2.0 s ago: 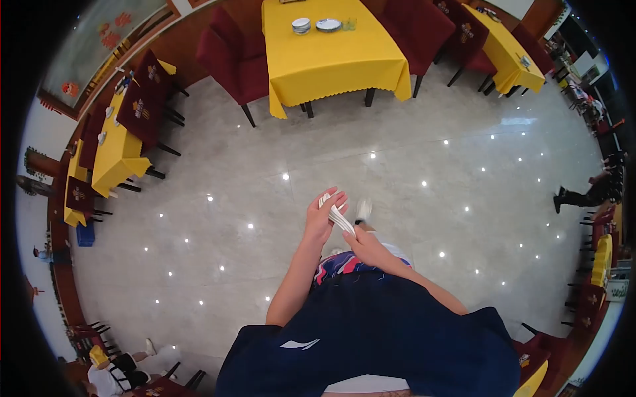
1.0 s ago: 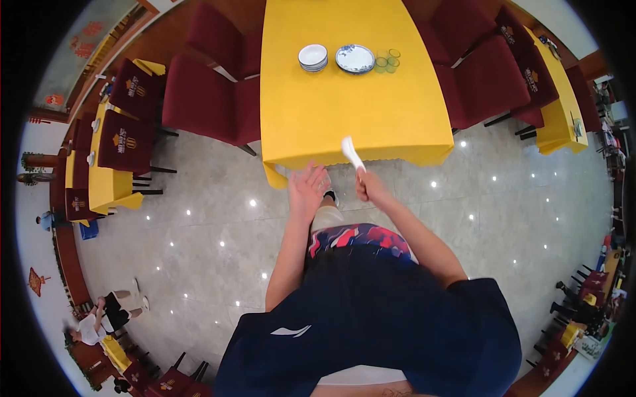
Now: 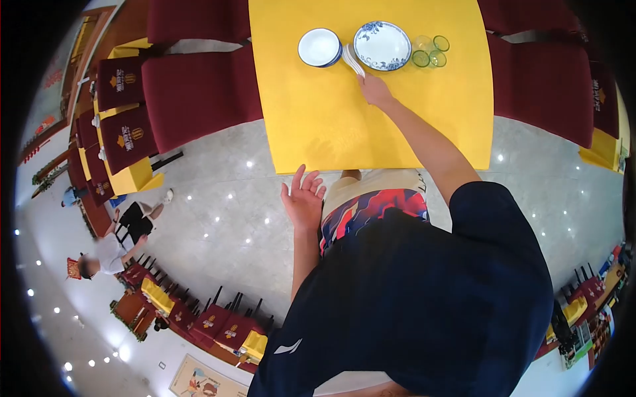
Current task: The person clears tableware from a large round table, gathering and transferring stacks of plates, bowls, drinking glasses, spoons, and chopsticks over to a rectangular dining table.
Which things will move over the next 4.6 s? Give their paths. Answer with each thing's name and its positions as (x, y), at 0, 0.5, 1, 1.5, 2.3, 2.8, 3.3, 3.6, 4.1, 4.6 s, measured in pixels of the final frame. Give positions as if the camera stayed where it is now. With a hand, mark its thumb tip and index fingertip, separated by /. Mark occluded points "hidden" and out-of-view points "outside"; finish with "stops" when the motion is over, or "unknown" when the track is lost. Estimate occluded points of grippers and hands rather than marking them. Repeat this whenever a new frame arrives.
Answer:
left hand: (282, 184)/(304, 166) (304, 190)/(321, 180) (338, 179)/(347, 178) (398, 277)/(396, 274) (362, 355)/(358, 352) (367, 373)/(364, 371) (367, 378)/(364, 377) (368, 387)/(365, 385) (371, 381)/(369, 380) (386, 382)/(384, 381)
right hand: (357, 76)/(364, 82) (359, 83)/(374, 93) (400, 213)/(396, 215) (375, 309)/(369, 305) (340, 353)/(340, 351) (347, 372)/(347, 371) (348, 378)/(348, 377) (347, 387)/(347, 386) (360, 386)/(360, 385) (380, 386)/(378, 386)

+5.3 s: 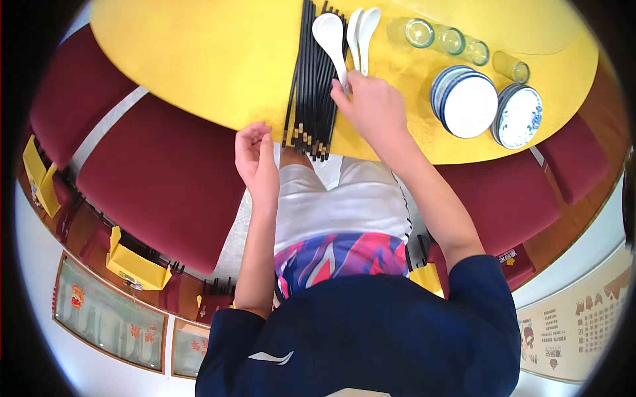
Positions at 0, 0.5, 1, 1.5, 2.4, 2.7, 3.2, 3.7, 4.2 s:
white ceramic spoon: (332, 42) (335, 49) (384, 41) (387, 54) stops
bunch of black gold-tipped chopsticks: (311, 84) (311, 84) (322, 82) (318, 86) (297, 120) (310, 123) (311, 130) (306, 126) (307, 125)
left hand: (266, 134)/(264, 125) (294, 113)/(288, 99) (321, 108)/(300, 90) (313, 104)/(297, 87) (293, 140)/(308, 126) (299, 136)/(316, 118) (292, 140)/(314, 121) (292, 144)/(304, 117) (293, 145)/(308, 115)
right hand: (335, 84)/(357, 91) (341, 88)/(361, 92) (378, 77)/(395, 90) (382, 108)/(398, 108) (302, 123)/(307, 117) (300, 113)/(300, 115) (302, 110)/(302, 114) (298, 109)/(297, 110) (305, 79)/(299, 88)

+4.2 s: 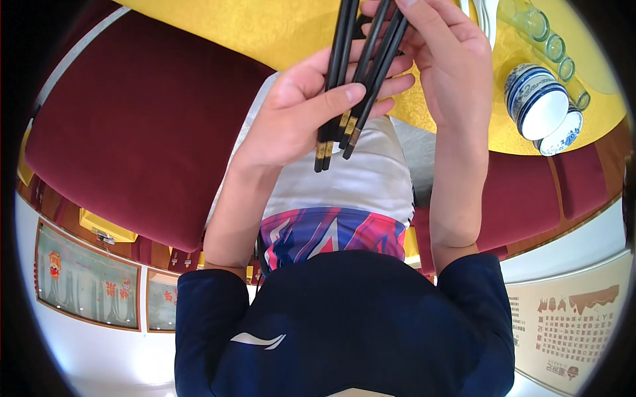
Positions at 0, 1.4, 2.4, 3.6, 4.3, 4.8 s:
bunch of black gold-tipped chopsticks: (360, 60) (327, 46) (341, 41) (287, 40) (331, 36) (361, 234)
left hand: (363, 82)/(384, 44) (339, 58)/(355, 36) (358, 61)/(371, 35) (309, 48)/(319, 19) (354, 69)/(363, 44) (371, 265)/(388, 228)
right hand: outside/(388, 2) (410, 57)/(419, 65) (366, 82)/(382, 82) (395, 58)/(407, 69) (402, 66)/(420, 80) (370, 264)/(387, 253)

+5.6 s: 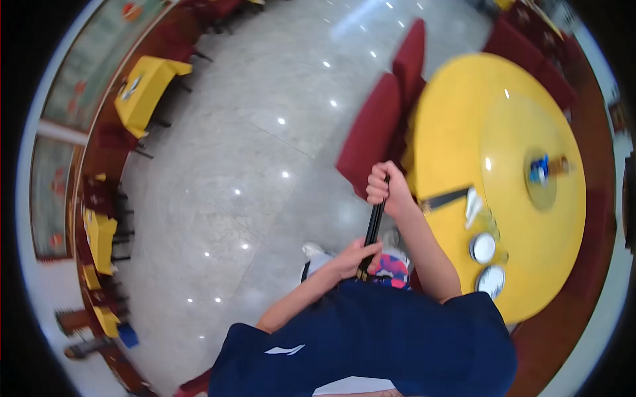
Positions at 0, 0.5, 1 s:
bunch of black gold-tipped chopsticks: (375, 224) (206, 233) (164, 186)
left hand: (380, 245)/(378, 251) (229, 248)/(227, 261) (179, 205)/(182, 199)
right hand: (380, 166)/(383, 177) (181, 191)/(187, 199) (141, 158)/(144, 164)

